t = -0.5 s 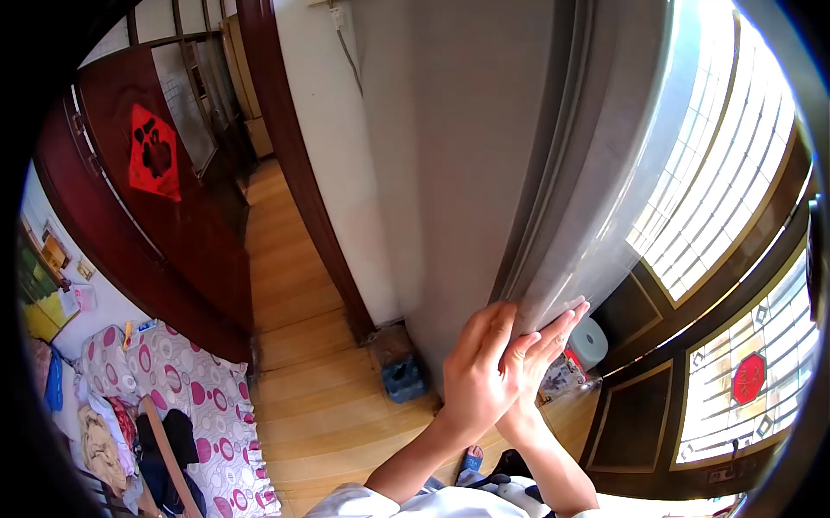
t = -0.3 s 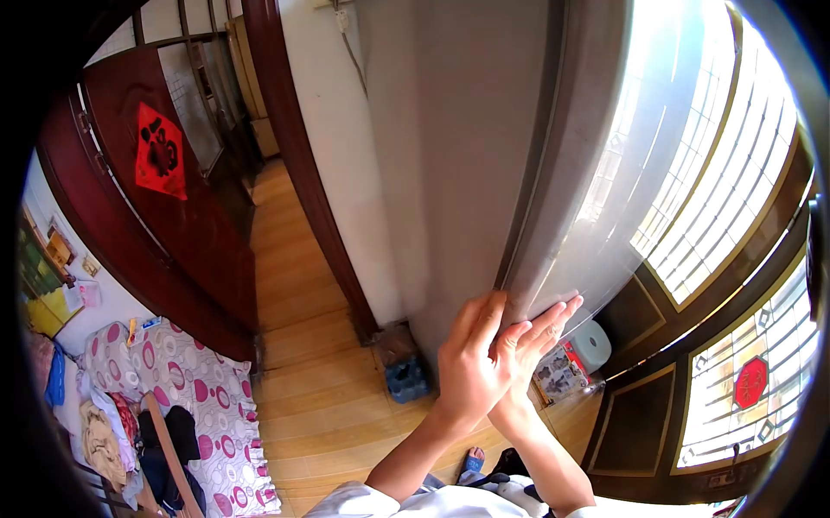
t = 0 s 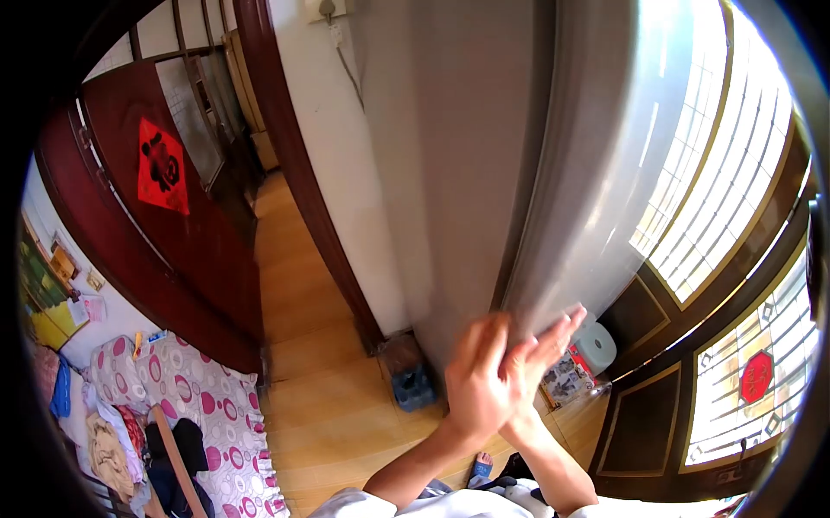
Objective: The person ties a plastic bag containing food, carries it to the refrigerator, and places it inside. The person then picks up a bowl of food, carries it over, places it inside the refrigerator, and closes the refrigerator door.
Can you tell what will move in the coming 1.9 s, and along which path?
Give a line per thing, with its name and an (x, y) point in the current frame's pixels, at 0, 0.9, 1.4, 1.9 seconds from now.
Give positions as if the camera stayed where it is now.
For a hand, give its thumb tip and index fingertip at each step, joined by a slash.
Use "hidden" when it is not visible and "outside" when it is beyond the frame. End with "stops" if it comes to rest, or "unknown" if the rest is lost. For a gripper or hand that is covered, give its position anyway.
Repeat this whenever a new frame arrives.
silver refrigerator door: (610, 175) (631, 211) (605, 196) (593, 221)
left hand: (532, 340)/(513, 323) (544, 362)/(531, 339) (513, 325)/(501, 302) (487, 373)/(475, 353)
right hand: (500, 346)/(574, 320) (519, 365)/(585, 339) unknown

